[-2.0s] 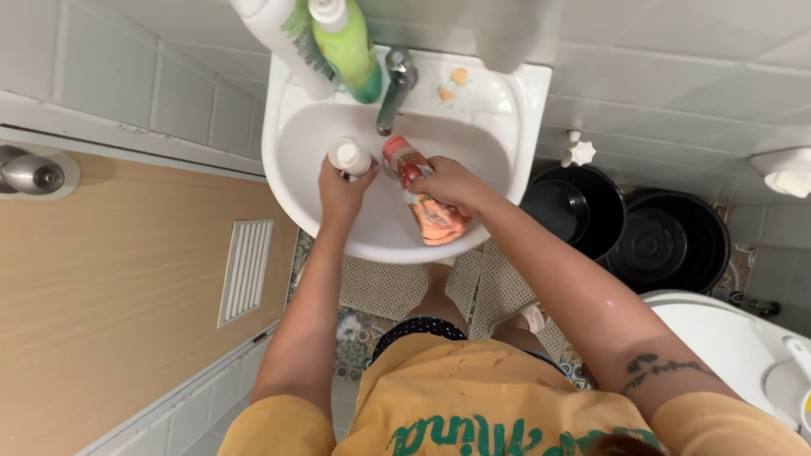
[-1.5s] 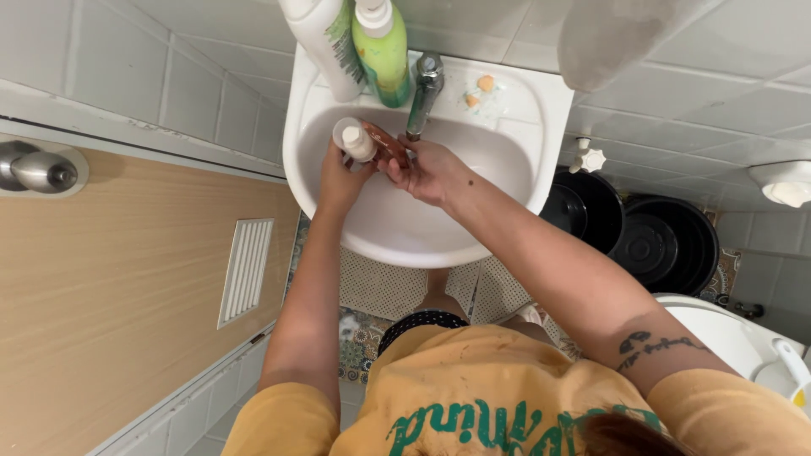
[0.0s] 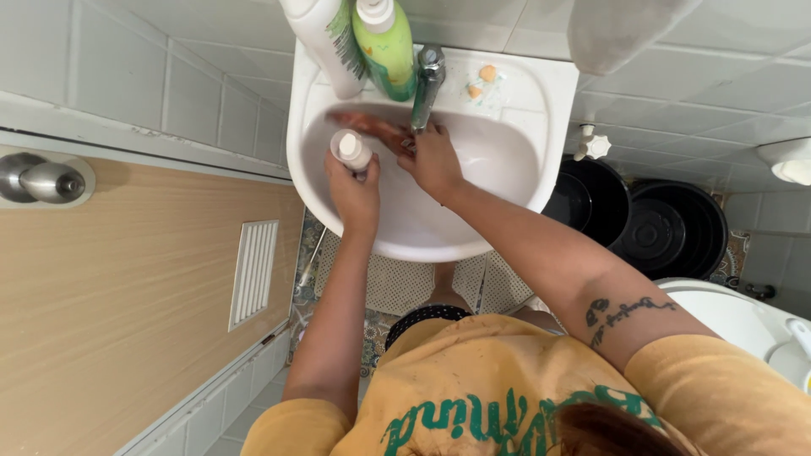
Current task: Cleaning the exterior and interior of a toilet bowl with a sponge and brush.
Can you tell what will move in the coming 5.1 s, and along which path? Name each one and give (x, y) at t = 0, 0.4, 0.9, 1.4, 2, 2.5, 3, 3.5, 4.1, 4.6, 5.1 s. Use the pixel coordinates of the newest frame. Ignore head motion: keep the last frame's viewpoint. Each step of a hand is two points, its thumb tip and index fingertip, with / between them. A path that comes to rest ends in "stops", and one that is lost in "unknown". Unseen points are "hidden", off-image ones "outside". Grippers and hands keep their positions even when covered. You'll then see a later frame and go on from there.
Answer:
small white-capped bottle: (352, 151) (384, 152) (385, 157) (346, 122) stops
orange tube with coral cap: (376, 129) (392, 119) (396, 129) (342, 88) stops
green tube: (738, 395) (738, 395) (738, 395) (738, 395) (738, 395) (693, 375) (685, 356) (678, 337) (641, 258) (390, 119) (388, 108)
pale pink tube: (696, 387) (696, 387) (696, 387) (696, 387) (696, 387) (696, 387) (685, 380) (676, 358) (713, 302) (424, 135) (413, 113)
left hand: (378, 160)/(344, 142) (401, 162)/(367, 137) (407, 172)/(365, 132) (570, 242)/(567, 208) (701, 361)/(712, 345) (666, 364)/(674, 353) (668, 361)/(669, 351) (664, 346)/(660, 335) (634, 267)/(635, 255) (400, 126)/(402, 122) (398, 119)/(387, 103)
right hand: (403, 160)/(412, 133) (406, 156)/(419, 133) (415, 162)/(430, 131) (593, 216)/(622, 190) (704, 401)/(708, 402) (689, 378)/(690, 378) (683, 384)/(704, 379) (663, 370)/(677, 360) (679, 302)/(741, 281) (416, 154)/(426, 102) (407, 135)/(421, 86)

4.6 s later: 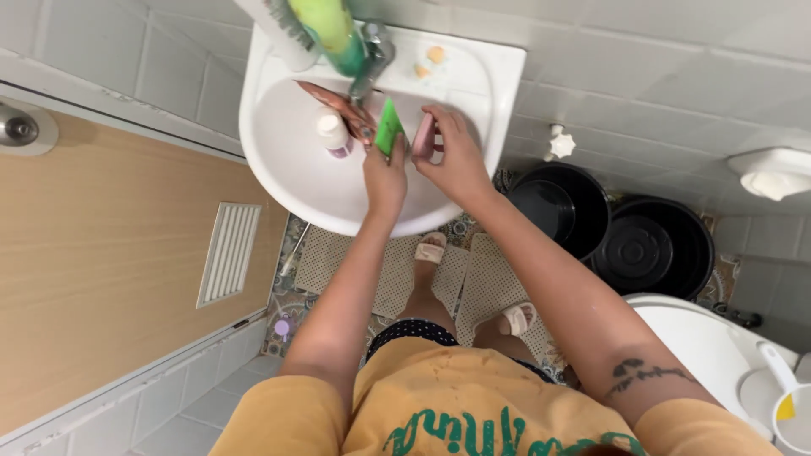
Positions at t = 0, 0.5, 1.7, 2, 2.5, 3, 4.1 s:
green tube: (388, 129) (388, 126) (330, 189) stops
pale pink tube: (423, 137) (415, 132) (359, 167) stops
blue sachet: (668, 374) (668, 374) (668, 374) (668, 374) (620, 410) (617, 419) (619, 410)
pink, white and yellow sachets: (669, 396) (669, 396) (669, 396) (669, 396) (669, 396) (638, 440) (656, 435)
left hand: (398, 139)/(400, 137) (396, 135)/(384, 121) (715, 412)/(723, 385) (639, 415)/(633, 395) (615, 406)/(631, 390) (612, 412)/(619, 400) (620, 413)/(638, 405)
right hand: (416, 160)/(423, 107) (406, 149)/(417, 99) (749, 449)/(778, 447) outside (576, 415)/(571, 413) (592, 412)/(578, 420) (612, 412)/(603, 417)

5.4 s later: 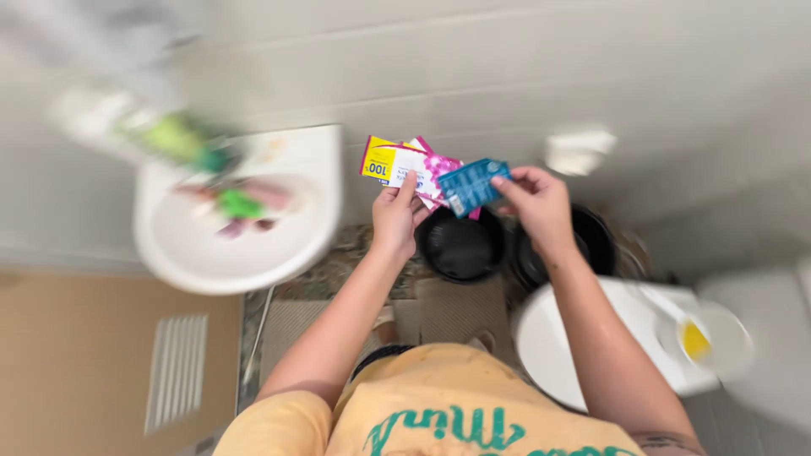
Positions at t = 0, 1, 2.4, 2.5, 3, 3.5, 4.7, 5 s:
blue sachet: (474, 186) (231, 148) (154, 161) stops
pink, white and yellow sachets: (412, 168) (216, 207) (171, 198) (174, 201) (169, 206) (189, 190) (241, 135) (226, 136)
left hand: (411, 171)/(420, 175) (247, 216)/(259, 215) (225, 200)/(230, 195) (227, 203)/(227, 196) (217, 213)/(221, 206) (220, 202)/(237, 194) (263, 220)/(268, 212) (254, 217)/(261, 210)
right hand: (500, 180)/(502, 177) (255, 133)/(237, 124) (235, 199)/(214, 191) (234, 196)/(210, 190) (238, 214)/(207, 208) (245, 176)/(240, 170) (274, 139)/(272, 130) (269, 140)/(255, 122)

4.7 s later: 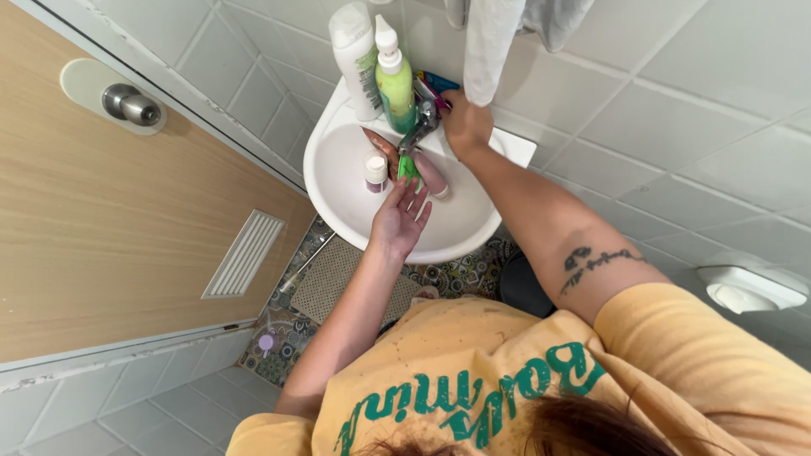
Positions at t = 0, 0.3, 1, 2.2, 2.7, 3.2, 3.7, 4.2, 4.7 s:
pink, white and yellow sachets: (433, 96) (429, 95) (449, 122) hidden hidden hidden hidden hidden hidden
yellow and green sponge: hidden hidden outside outside (675, 438) (679, 446) outside outside outside
left hand: (400, 185)/(406, 178) (395, 179)/(401, 173) (513, 265)/(523, 248) (637, 450)/(661, 438) (673, 450)/(670, 429) (657, 453)/(648, 439) (633, 445)/(625, 431) outside outside
right hand: (443, 106)/(445, 95) (445, 108)/(443, 84) (577, 256)/(582, 252) outside (663, 439)/(678, 433) (672, 443)/(665, 435) (658, 450)/(677, 449) outside outside

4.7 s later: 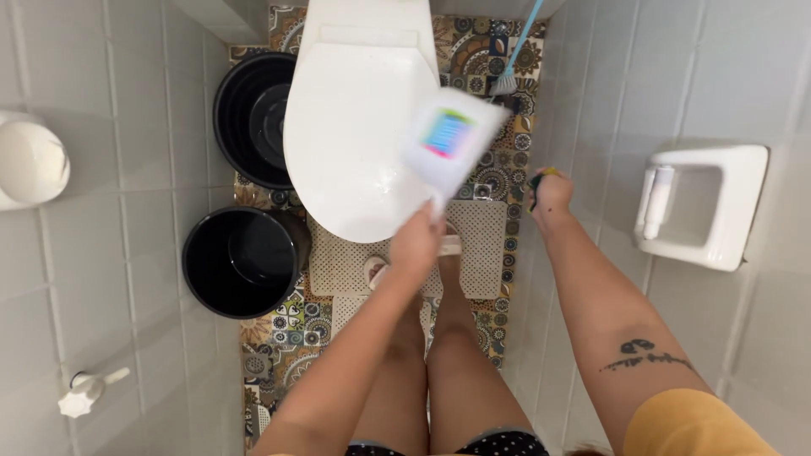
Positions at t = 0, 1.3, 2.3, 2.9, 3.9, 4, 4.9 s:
white plastic water dipper: (454, 139) (192, 296) (222, 213) (239, 167) (234, 166) (227, 159) (236, 178)
yellow and green sponge: (541, 185) (197, 270) (311, 148) (370, 77) (366, 76) (354, 80) (264, 109)
left hand: (441, 217)/(435, 212) (237, 291)/(240, 292) (272, 268)/(274, 272) (285, 234)/(282, 245) (283, 241)/(275, 252) (280, 233)/(275, 244) (276, 216)/(283, 226)
right hand: (544, 177)/(538, 169) (205, 259)/(199, 264) (330, 152)/(308, 130) (378, 83)/(370, 61) (374, 88)/(366, 67) (364, 96)/(358, 80) (266, 102)/(254, 79)

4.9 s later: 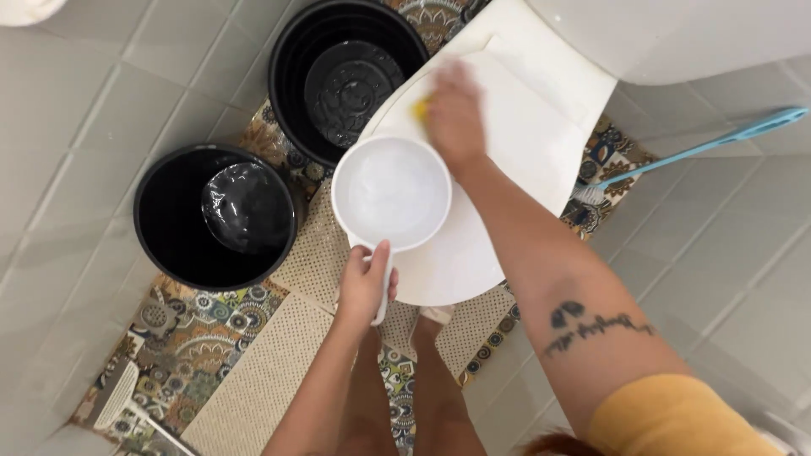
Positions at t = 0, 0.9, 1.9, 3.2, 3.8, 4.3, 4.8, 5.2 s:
white plastic water dipper: (390, 193) (389, 169) (276, 264) (375, 207) (439, 175) (404, 173) stops
yellow and green sponge: (427, 109) (520, 164) (481, 156) (476, 83) (525, 157) stops
black cylindrical container: hidden hidden hidden hidden hidden (543, 203) (535, 193) (622, 243)
left hand: (384, 243)/(380, 254) (392, 227)/(386, 247) (269, 313)/(275, 330) (361, 253)/(355, 269) (433, 218)/(427, 236) (500, 302)/(495, 274) (535, 284)/(538, 269) (534, 274)/(503, 267)
right hand: (433, 104)/(437, 71) (525, 171)/(549, 143) (473, 162)/(490, 129) (471, 99)/(485, 66) (547, 156)/(566, 124) (530, 234)/(562, 210) (504, 204)/(525, 182) (609, 252)/(667, 246)

